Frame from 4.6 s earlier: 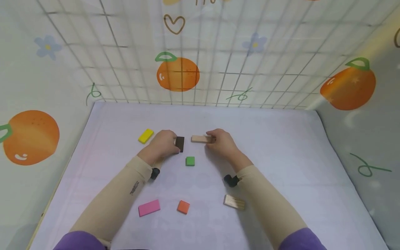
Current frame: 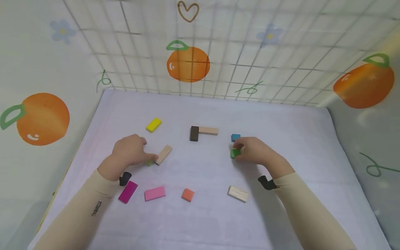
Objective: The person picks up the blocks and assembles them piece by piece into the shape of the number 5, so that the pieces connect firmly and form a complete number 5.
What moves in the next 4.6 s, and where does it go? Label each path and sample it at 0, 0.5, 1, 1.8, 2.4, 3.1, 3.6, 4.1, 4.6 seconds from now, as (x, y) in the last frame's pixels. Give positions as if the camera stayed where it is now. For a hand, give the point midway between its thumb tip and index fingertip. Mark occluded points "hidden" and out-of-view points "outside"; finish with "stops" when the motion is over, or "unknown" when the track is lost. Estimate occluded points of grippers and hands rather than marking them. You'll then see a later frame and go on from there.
yellow block: (154, 125) (155, 125) (162, 129) (185, 147) (191, 151) (193, 149) stops
left hand: (165, 151) (166, 124) (174, 129) (195, 148) (200, 152) (203, 150) (204, 149) (198, 142) (166, 148)
right hand: (245, 151) (261, 138) (264, 135) (263, 135) (263, 135) (263, 135) (263, 135) (262, 135) (260, 133)

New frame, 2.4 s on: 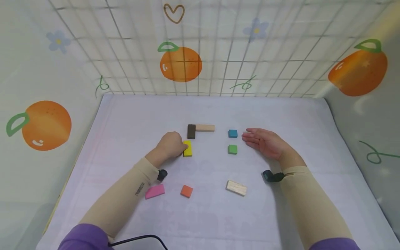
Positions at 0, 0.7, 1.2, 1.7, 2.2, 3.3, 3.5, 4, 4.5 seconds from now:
plain light wooden block: (161, 154) (161, 154) (161, 154) (161, 154) (161, 154) (188, 169) (187, 170) (186, 170) (204, 161)
left hand: (196, 149) (199, 148) (200, 146) (194, 140) (163, 147) (202, 157) (204, 151) stops
right hand: (259, 130) (259, 130) (259, 130) (257, 130) (256, 128) (213, 164) (208, 164) (205, 165) (222, 157)

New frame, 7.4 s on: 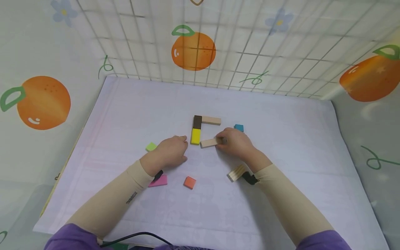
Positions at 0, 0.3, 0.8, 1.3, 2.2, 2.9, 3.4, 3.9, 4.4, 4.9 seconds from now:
green square block: (237, 143) (237, 143) (237, 143) hidden hidden (238, 144) (227, 145) stops
left hand: (199, 151) (199, 151) (199, 150) (179, 147) (180, 150) (173, 157) (177, 159) stops
right hand: (229, 142) (228, 141) (235, 140) (224, 142) (224, 142) (250, 144) (240, 145) stops

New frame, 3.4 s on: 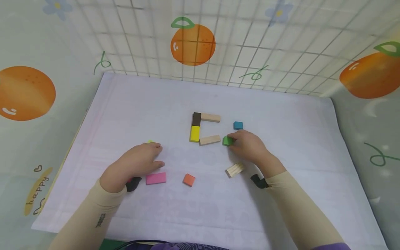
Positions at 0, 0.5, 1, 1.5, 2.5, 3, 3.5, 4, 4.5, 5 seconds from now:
striped-grain wooden block: (235, 169) (235, 169) (235, 169) (235, 169) (235, 169) (235, 169) (235, 169) (233, 167) (225, 159) (225, 154)
left hand: (176, 155) (177, 154) (178, 154) (179, 155) (179, 155) (179, 156) (179, 156) (186, 160) (188, 164) (194, 171)
right hand: (241, 142) (239, 141) (238, 141) (239, 142) (238, 140) (238, 139) (243, 140) (249, 169) (240, 160) (240, 155)

